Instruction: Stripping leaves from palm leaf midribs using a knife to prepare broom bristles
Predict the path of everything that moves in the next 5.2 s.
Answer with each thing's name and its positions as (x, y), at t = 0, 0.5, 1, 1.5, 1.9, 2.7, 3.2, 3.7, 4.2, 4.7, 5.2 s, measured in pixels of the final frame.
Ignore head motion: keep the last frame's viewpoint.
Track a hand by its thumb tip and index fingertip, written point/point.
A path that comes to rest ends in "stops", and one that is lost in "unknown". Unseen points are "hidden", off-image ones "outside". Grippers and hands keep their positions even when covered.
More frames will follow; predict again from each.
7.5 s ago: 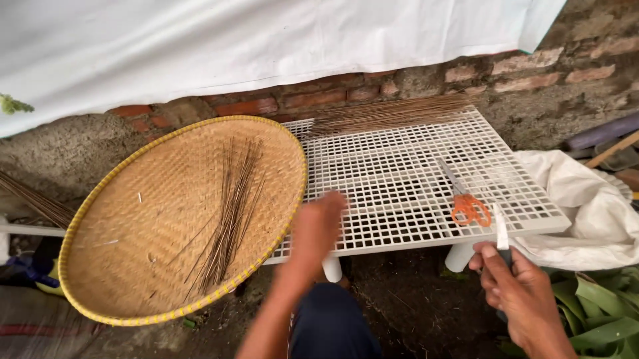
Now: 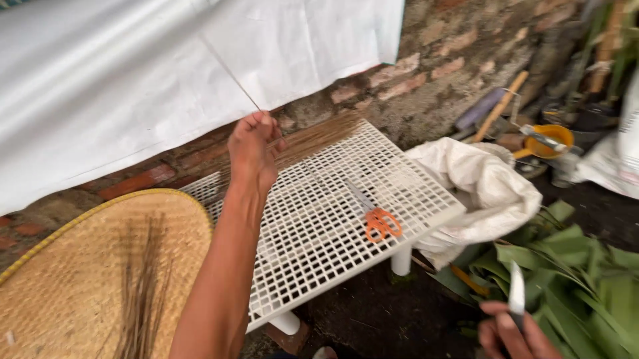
small knife with black handle: (516, 309) (463, 243) (433, 271) (448, 267) (450, 272) (453, 277) (443, 262) (478, 294) (466, 294) (465, 294) (437, 285)
thin brown palm midrib: (268, 120) (337, 219) (334, 225) (341, 216) (333, 245) (306, 237) (295, 272) (344, 246) (321, 240) (350, 240) (323, 234)
left hand: (270, 119)/(266, 117) (334, 214)/(332, 209) (324, 212)/(323, 208) (304, 204)/(298, 193) (400, 268)/(404, 264) (411, 278)/(417, 273) (417, 266)/(411, 283) (416, 295)/(422, 299) (392, 274)/(395, 276) (415, 283)/(422, 290) (350, 252)/(354, 253)
right hand: (501, 324)/(485, 304) (441, 252)/(433, 260) (410, 284)/(404, 287) (424, 282)/(421, 286) (419, 280)/(415, 292) (422, 283)/(419, 291) (429, 276)/(425, 276) (440, 309)/(432, 308) (442, 309)/(436, 302) (434, 298)/(424, 297) (423, 294)/(427, 312)

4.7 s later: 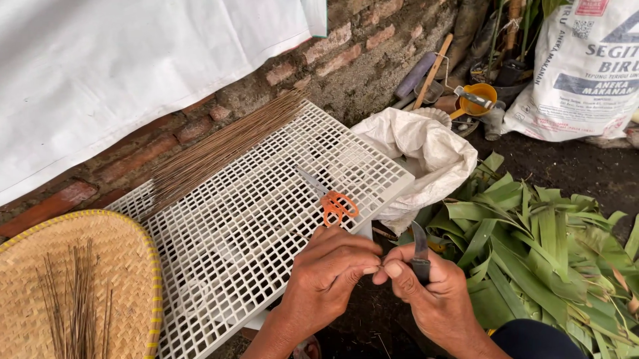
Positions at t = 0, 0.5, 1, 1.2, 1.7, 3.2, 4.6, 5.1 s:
small knife with black handle: (420, 257) (396, 252) (394, 244) (391, 250) (389, 264) (384, 265) (387, 276) (388, 279)
thin brown palm midrib: (303, 227) (269, 229) (279, 227) (289, 225) (304, 230) (292, 233) stops
left hand: (371, 259)/(380, 264) (301, 242)/(306, 241) (335, 243)/(339, 245) (343, 248)/(350, 246) (355, 256)/(362, 262) (359, 254)/(363, 262) (347, 268)/(360, 278) (340, 272)/(362, 280)
right hand: (393, 267)/(384, 268) (384, 263)/(390, 280) (404, 263)/(393, 248) (401, 273)/(393, 249) (398, 283)/(392, 257) (391, 281)/(388, 258) (388, 285)/(382, 287) (390, 285)/(385, 279)

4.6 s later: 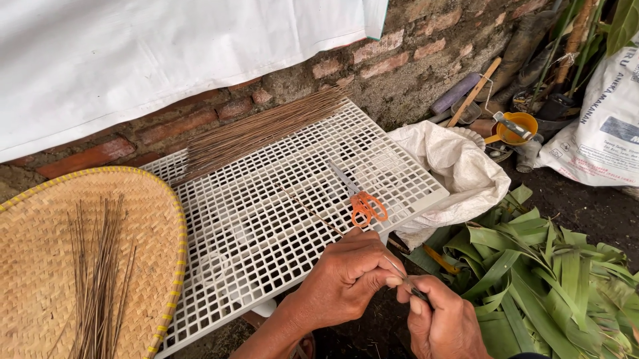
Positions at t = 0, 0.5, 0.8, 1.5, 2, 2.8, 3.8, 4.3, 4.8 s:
thin brown palm midrib: (337, 233) (338, 232) (338, 231) (343, 235) (337, 238) (343, 246) (364, 264) (379, 264) (383, 275)
left hand: (392, 271)/(397, 284) (386, 274)/(399, 286) (385, 278)/(403, 284) (403, 274)/(409, 267) (398, 271)/(396, 273) (367, 267)/(391, 277) (386, 272)/(394, 279) (378, 264)/(384, 263) (374, 271)/(384, 274)
right hand: (414, 297)/(404, 298) (414, 297)/(407, 291) (413, 304)/(408, 295) (417, 291)/(410, 290) (415, 293)/(406, 293) (423, 300)/(416, 298) (412, 292)/(404, 292) (421, 292)/(418, 292) (410, 294)/(409, 272)

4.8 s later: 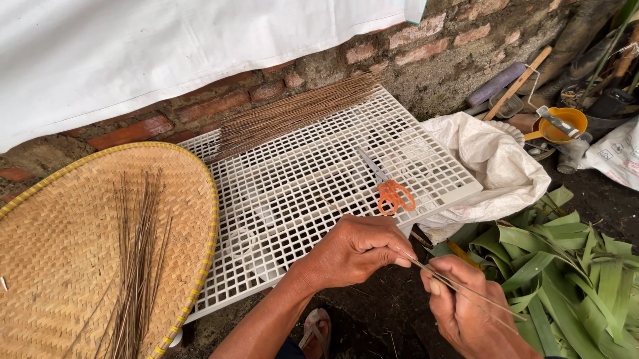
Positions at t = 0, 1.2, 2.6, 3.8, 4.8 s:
thin brown palm midrib: (412, 261) (439, 270) (469, 292) (474, 303) (480, 296)
left hand: (405, 257)/(413, 262) (401, 247)/(408, 255) (402, 257)/(407, 260) (405, 262)/(412, 263) (392, 249)/(398, 252)
right hand: (435, 285)/(437, 264) (442, 287)/(438, 269) (430, 283)/(421, 274) (425, 285)/(425, 260) (431, 284)/(429, 261)

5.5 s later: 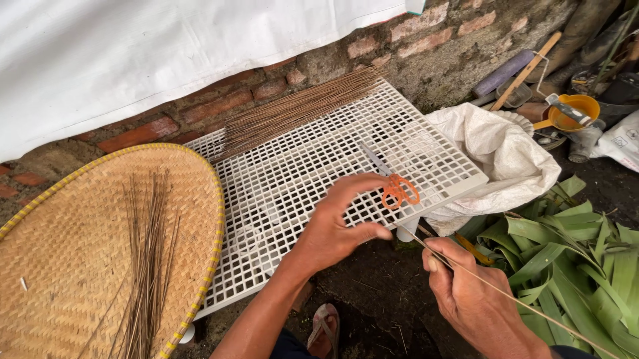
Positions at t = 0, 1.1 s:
small knife with black handle: (435, 255) (421, 256)
thin brown palm midrib: (494, 288) (502, 271)
left hand: (391, 235)/(388, 184) (392, 238)/(401, 241)
right hand: (436, 267)/(434, 240) (421, 271)/(419, 247)

